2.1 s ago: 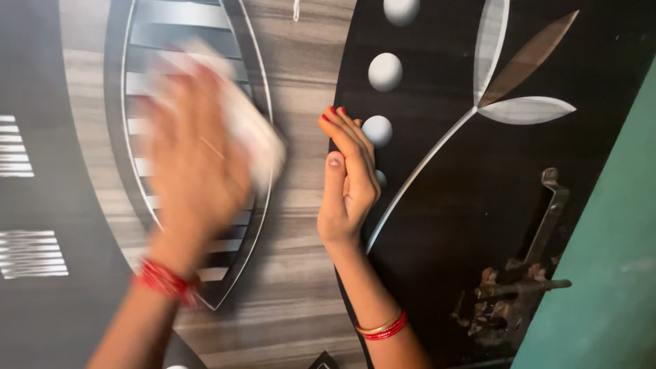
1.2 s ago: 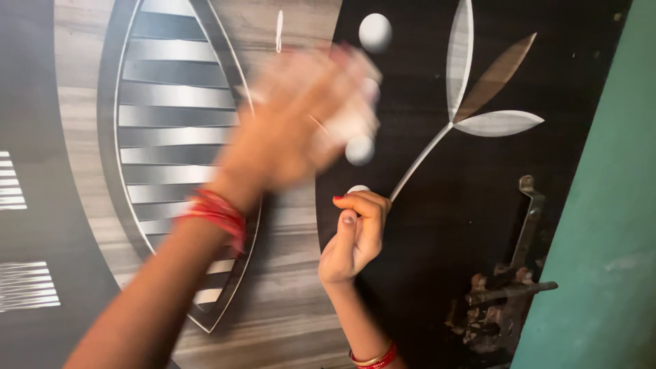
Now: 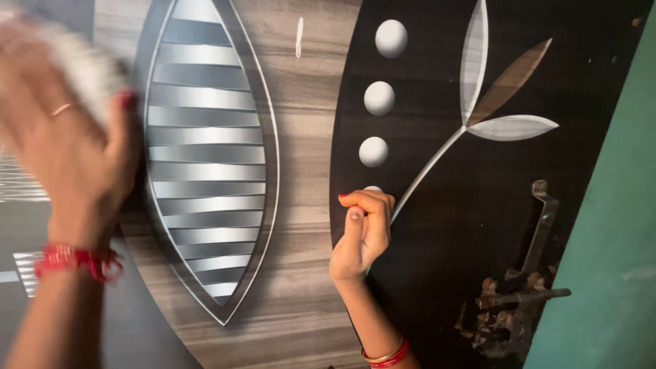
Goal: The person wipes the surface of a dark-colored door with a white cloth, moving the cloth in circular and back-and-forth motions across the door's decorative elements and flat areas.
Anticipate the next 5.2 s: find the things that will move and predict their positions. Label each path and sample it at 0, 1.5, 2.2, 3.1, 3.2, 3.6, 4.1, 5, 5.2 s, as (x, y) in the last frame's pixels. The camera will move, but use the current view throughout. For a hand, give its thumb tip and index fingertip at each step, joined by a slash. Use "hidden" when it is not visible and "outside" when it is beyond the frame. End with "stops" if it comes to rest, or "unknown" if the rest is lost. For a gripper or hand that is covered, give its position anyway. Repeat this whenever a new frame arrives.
white cloth: (64, 84) (133, 197) (272, 156) (212, 119) (190, 142) (189, 244) (176, 276) (252, 275) (281, 121)
left hand: (136, 108)/(41, 50) (191, 191)/(100, 177) (209, 249)/(178, 207) (118, 268)/(92, 239) (117, 270)/(93, 241) (119, 286)/(94, 253) (110, 290)/(86, 258) (148, 267)/(127, 237) (130, 256)/(104, 230)
right hand: (354, 207)/(345, 200) (338, 212)/(330, 209) (226, 169)/(254, 120) (172, 138)/(176, 82) (144, 168)/(130, 121) (162, 284)/(135, 235) (156, 307)/(117, 262) (223, 303)/(211, 286) (235, 134)/(244, 94)

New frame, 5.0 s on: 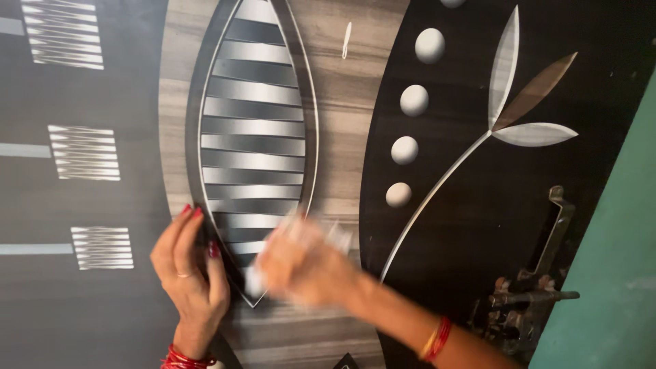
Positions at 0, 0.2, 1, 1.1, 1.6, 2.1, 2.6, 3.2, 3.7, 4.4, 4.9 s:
white cloth: (297, 256) (335, 112) (333, 103) (322, 135) (366, 250) (376, 298) (262, 282) (126, 215) (300, 270) (194, 101) (366, 250)
left hand: (208, 243)/(194, 214) (194, 232)/(173, 206) (192, 243)/(174, 221) (197, 244)/(181, 222) (276, 288)/(290, 262) (262, 276)/(263, 258) (248, 317)/(243, 289) (183, 206)/(136, 168) (337, 279)/(329, 240) (254, 102)/(214, 57) (384, 283)/(414, 249)
right hand: (270, 282)/(261, 264) (291, 123)/(304, 85) (289, 130)/(289, 81) (280, 169)/(270, 130) (343, 268)/(341, 235) (354, 284)/(377, 255) (234, 300)/(238, 259) (324, 292)/(308, 269) (343, 289)/(333, 267) (341, 283)/(332, 259) (423, 260)/(418, 249)

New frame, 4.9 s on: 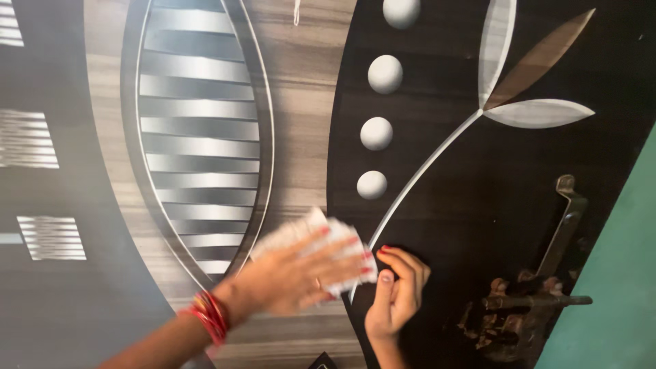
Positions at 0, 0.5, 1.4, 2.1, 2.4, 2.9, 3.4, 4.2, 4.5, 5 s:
white cloth: (316, 254) (325, 260) (339, 270) (266, 127) (348, 242) (489, 89) (426, 239) (538, 135) (635, 129) (515, 226)
right hand: (384, 268)/(380, 253) (385, 266)/(383, 251) (399, 270)/(397, 257) (396, 274)/(393, 264) (373, 284)/(374, 267) (428, 101)/(467, 58) (412, 265)/(396, 248) (507, 145)/(540, 109) (617, 101)/outside (473, 228)/(515, 203)

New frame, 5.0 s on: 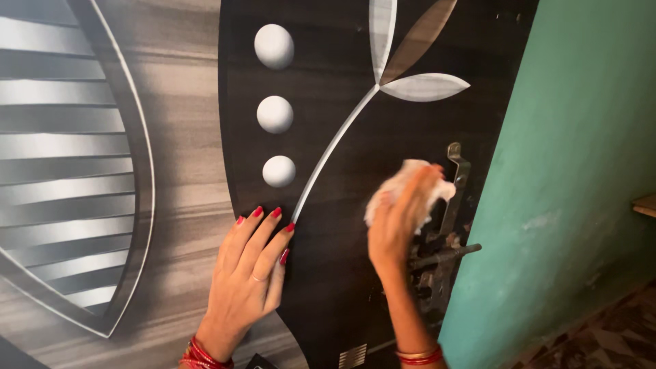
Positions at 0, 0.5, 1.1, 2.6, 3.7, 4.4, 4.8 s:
white cloth: (408, 197) (428, 193) (371, 161) (289, 248) (174, 261) (186, 328) (92, 327)
left hand: (280, 254)/(288, 228) (285, 254)/(288, 228) (279, 255)/(281, 231) (261, 273)/(255, 249) outside outside/(214, 337) (156, 315)/(120, 273)
right hand: (373, 206)/(405, 175) (408, 183)/(442, 167) (342, 172)/(370, 130) (254, 285)/(253, 247) (111, 282)/(97, 251) (195, 355)/(199, 283) (204, 338)/(197, 292)

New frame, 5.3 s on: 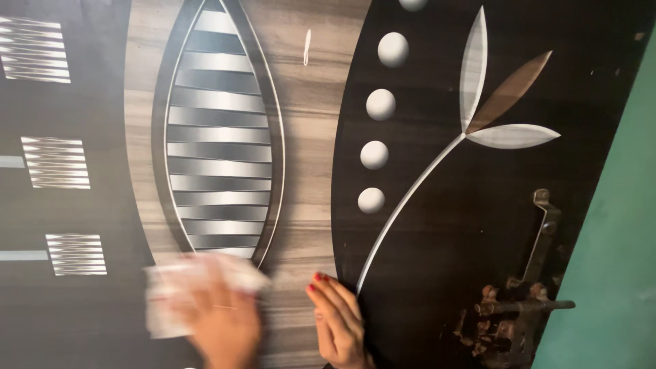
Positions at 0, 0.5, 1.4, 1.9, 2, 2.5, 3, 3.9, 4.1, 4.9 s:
white cloth: (200, 293) (246, 256) (280, 311) outside outside (128, 362) (188, 276) (71, 187) outside (334, 238)
left hand: (241, 289)/(207, 261) (273, 273)/(273, 239) (303, 337)/(318, 303) (57, 101)/(16, 43) (47, 122)/outside (176, 354)/(154, 322) (169, 313)/(121, 292) (133, 328)/(85, 319) (126, 327)/(78, 321) (123, 330)/(86, 320)
right hand: (324, 305)/(314, 286) (340, 304)/(330, 285) (331, 304)/(318, 286) (327, 300)/(316, 287) (326, 300)/(315, 286) (316, 301)/(307, 288) (153, 328)/(136, 291) (40, 229)/(3, 187) outside (302, 255)/(302, 219)

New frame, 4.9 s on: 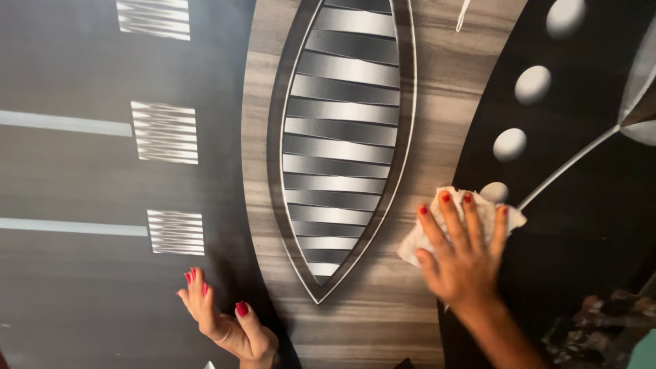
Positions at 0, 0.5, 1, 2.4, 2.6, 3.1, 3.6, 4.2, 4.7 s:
white cloth: (461, 234) (267, 163) (305, 281) (556, 246) (441, 312) (558, 128) (487, 106) (145, 123) (231, 253)
left hand: (237, 301)/(207, 288) (239, 297)/(211, 279) (240, 297)/(213, 275) (336, 280)/(330, 257) (338, 279)/(333, 256) (334, 274)/(330, 252) (272, 265)/(245, 244) (224, 285)/(189, 267) (213, 336)/(179, 322)
right hand: (418, 246)/(423, 207) (238, 216)/(218, 167) (295, 315)/(270, 290) (507, 247)/(568, 210) (412, 331)/(405, 291) (511, 106)/(559, 60) (408, 114)/(447, 49) (128, 161)/(76, 113) (215, 292)/(176, 265)

